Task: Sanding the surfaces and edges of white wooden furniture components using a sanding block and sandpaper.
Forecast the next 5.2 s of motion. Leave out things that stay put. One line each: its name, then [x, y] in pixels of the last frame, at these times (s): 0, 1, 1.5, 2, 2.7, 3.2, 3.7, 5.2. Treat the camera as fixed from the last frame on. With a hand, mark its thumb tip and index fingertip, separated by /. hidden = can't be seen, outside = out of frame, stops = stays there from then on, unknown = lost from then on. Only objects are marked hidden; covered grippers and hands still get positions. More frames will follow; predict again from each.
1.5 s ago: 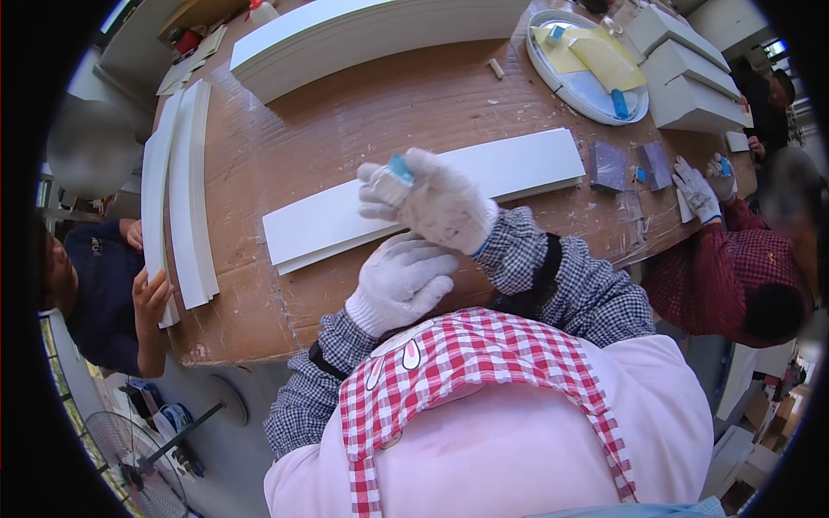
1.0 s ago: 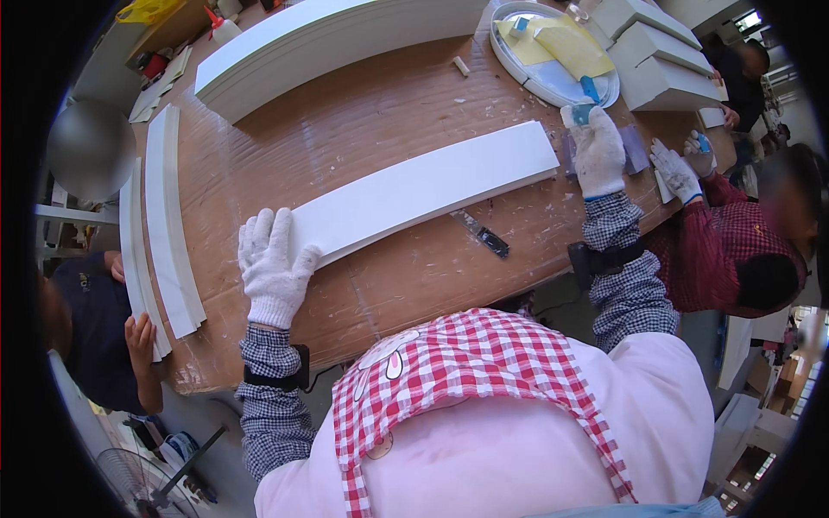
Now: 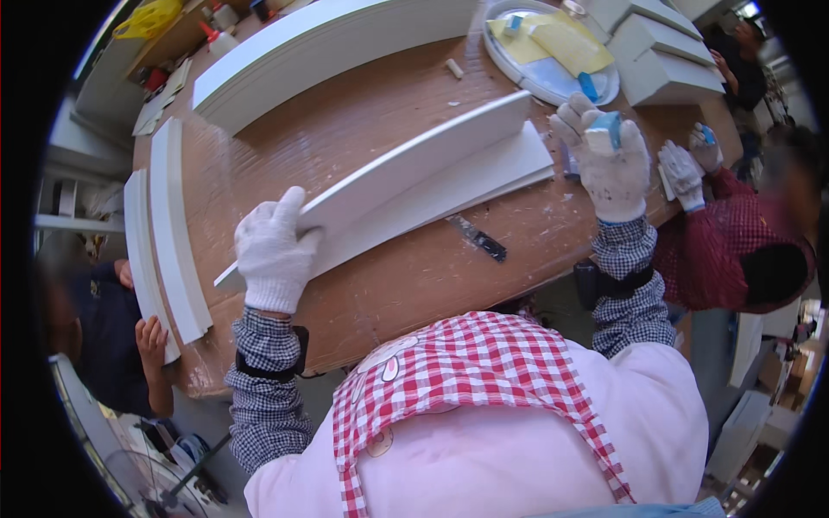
blue sanding block: [602, 132] [490, 148] [468, 149] [518, 88] [482, 132] [466, 128] [479, 124] [490, 127]
long white wooden slat: [389, 177] [375, 209] [365, 212] [375, 206] [391, 207] [360, 220] [359, 216] [368, 210]
left hand: [315, 233]/[300, 197] [320, 248]/[271, 224] [383, 256]/[358, 220] [341, 271]/[284, 227] [317, 274]/[275, 226] [387, 273]/[365, 230] [345, 283]/[330, 256] [276, 307]/[223, 283]
right hand: [629, 122]/[590, 108] [510, 124]/[461, 123] [484, 127]/[436, 142] [536, 83]/[502, 85] [508, 113]/[475, 120] [494, 116]/[465, 108] [501, 114]/[469, 107] [510, 117]/[473, 111]

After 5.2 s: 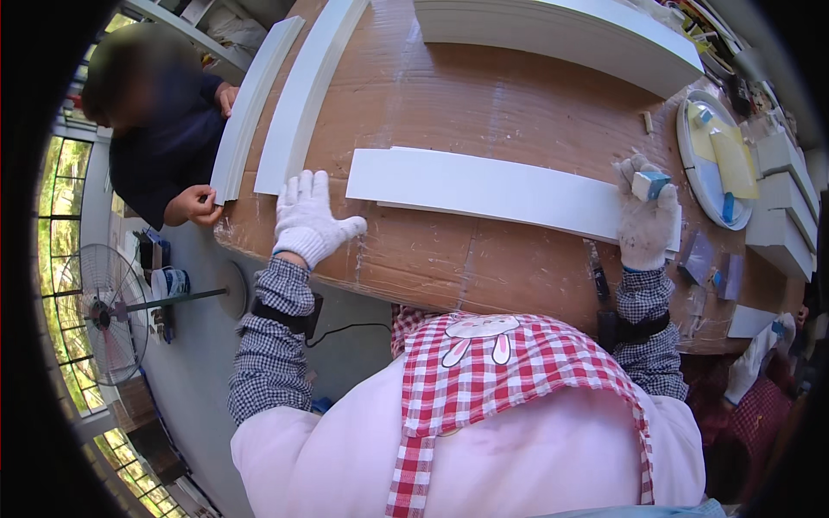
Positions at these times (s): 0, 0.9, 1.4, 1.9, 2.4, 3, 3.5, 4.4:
blue sanding block: [650, 185] [715, 233] [661, 202] [658, 199] [661, 198] [538, 187] [711, 202] [696, 250]
long white wooden slat: [521, 189] [519, 189] [326, 51] [303, 73] [293, 90] stops
long white wooden slat: hidden [516, 196] [516, 196] [516, 196] [509, 197] [544, 199] [540, 198] [553, 201]
left hand: [365, 222]/[322, 170] [426, 214]/[437, 149] [329, 135]/[285, 108] [294, 120]/[261, 108] [503, 213]/[478, 154] [434, 214]/[408, 162] [445, 217]/[427, 166] [498, 218]/[499, 166]
right hand: [670, 188]/[644, 165] [733, 244]/[715, 213] [684, 203]/[656, 183] [681, 199]/[650, 181] [682, 198]/[653, 180] [564, 173]/[531, 166] [717, 205]/[698, 184] [698, 256]/[706, 242]

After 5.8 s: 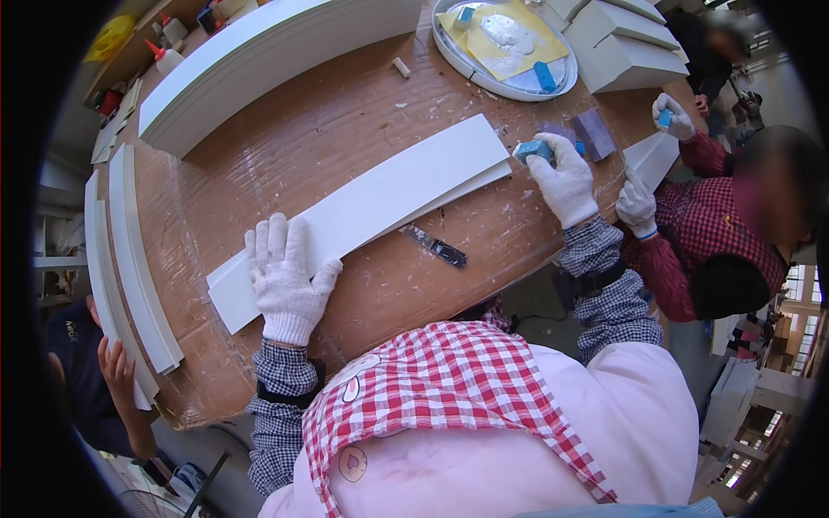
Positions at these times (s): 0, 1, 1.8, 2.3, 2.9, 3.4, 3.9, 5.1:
blue sanding block: [532, 152] [530, 149] [533, 149] [532, 146] [528, 149] [528, 150] [529, 133] [494, 88]
right hand: [531, 157]/[540, 135] [528, 157]/[536, 134] [529, 161]/[537, 138] [531, 157]/[537, 136] [527, 156]/[532, 139] [533, 153]/[538, 135] [532, 138]/[537, 117] [490, 90]/[494, 81]

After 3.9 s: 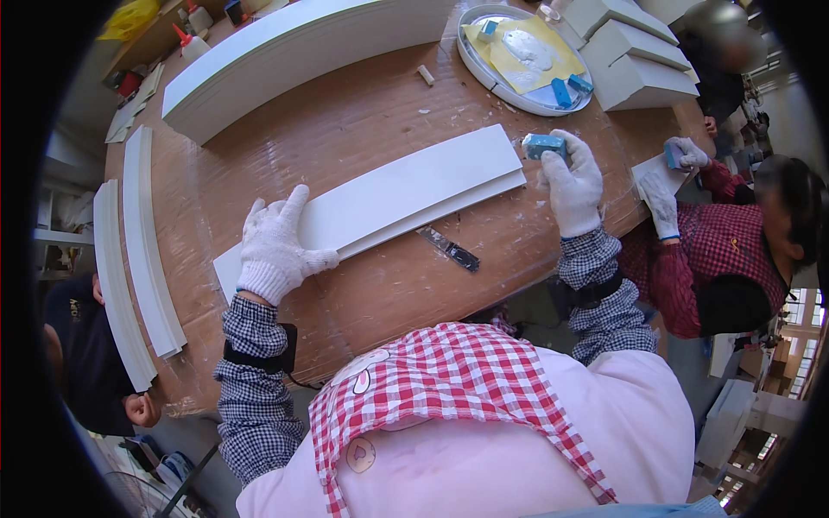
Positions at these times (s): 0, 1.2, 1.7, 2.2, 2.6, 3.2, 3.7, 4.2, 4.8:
blue sanding block: [544, 146] [512, 101] [509, 102] [519, 89] [537, 86] [416, 134] [419, 139] [415, 135] [242, 228]
long white wooden slat: [372, 199] [371, 200] [371, 200] [371, 200] [371, 200] [353, 220] [361, 215] [359, 209] [393, 184]
right hand: [547, 151]/[553, 131] [509, 103]/[512, 94] [504, 104]/[510, 93] [528, 79]/[514, 91] [553, 81]/[532, 85] [443, 117]/[401, 128] [434, 126]/[408, 134] [427, 122]/[399, 130] [254, 210]/[242, 229]

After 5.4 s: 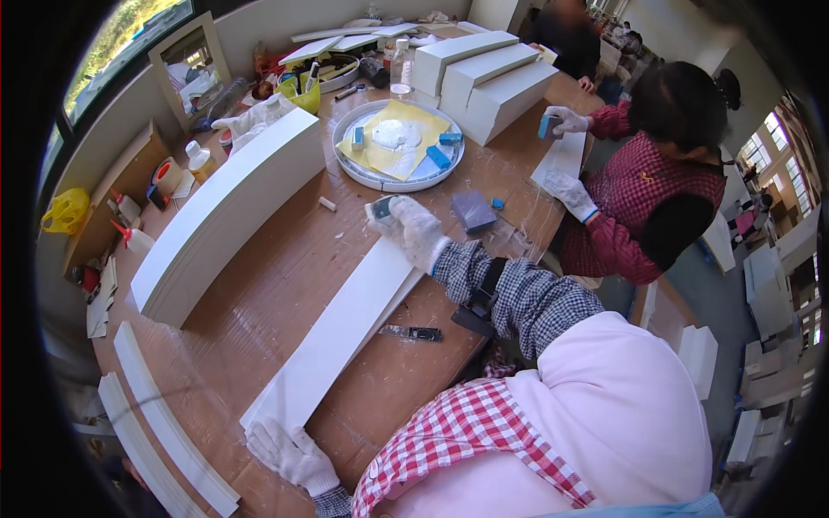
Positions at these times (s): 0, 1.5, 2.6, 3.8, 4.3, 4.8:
blue sanding block: [381, 210] [436, 192] [398, 298] [384, 230] [426, 152] [403, 169]
long white wooden slat: [341, 326] [347, 326] [147, 414] [200, 502] stops
left hand: [292, 431]/[263, 423] [335, 400]/[288, 363] [202, 458]/[166, 453] [276, 439]/[241, 444] [322, 419]/[300, 402] [318, 417]/[295, 405]
right hand: [388, 208]/[378, 208] [444, 179]/[425, 186] [404, 275]/[385, 295] [395, 211]/[372, 224] [422, 160]/[427, 140] [324, 200]/[335, 187]

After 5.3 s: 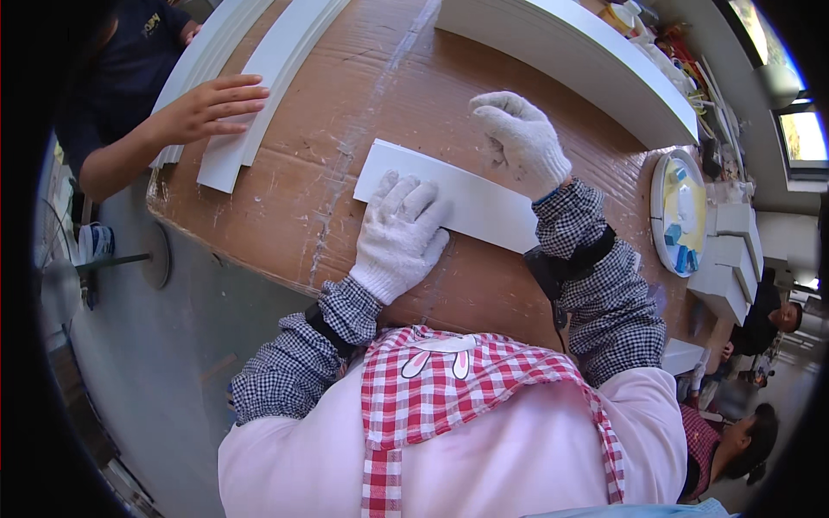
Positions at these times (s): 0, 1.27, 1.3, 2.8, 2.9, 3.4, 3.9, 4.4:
small beige stick: hidden hidden hidden hidden hidden hidden [356, 156] [466, 95]
left hand: [438, 233]/[442, 204] [448, 228]/[440, 190] [447, 228]/[440, 190] [450, 224]/[443, 185] [449, 223]/[442, 184] [448, 226]/[442, 189] [451, 225]/[449, 187] [442, 230]/[440, 192]
right hand: [473, 113]/[469, 105] [382, 127]/[378, 121] [385, 130]/[380, 125] [395, 144]/[391, 137] [393, 143]/[387, 135] [387, 107]/[391, 100] [384, 101]/[369, 109] [470, 87]/[468, 90]

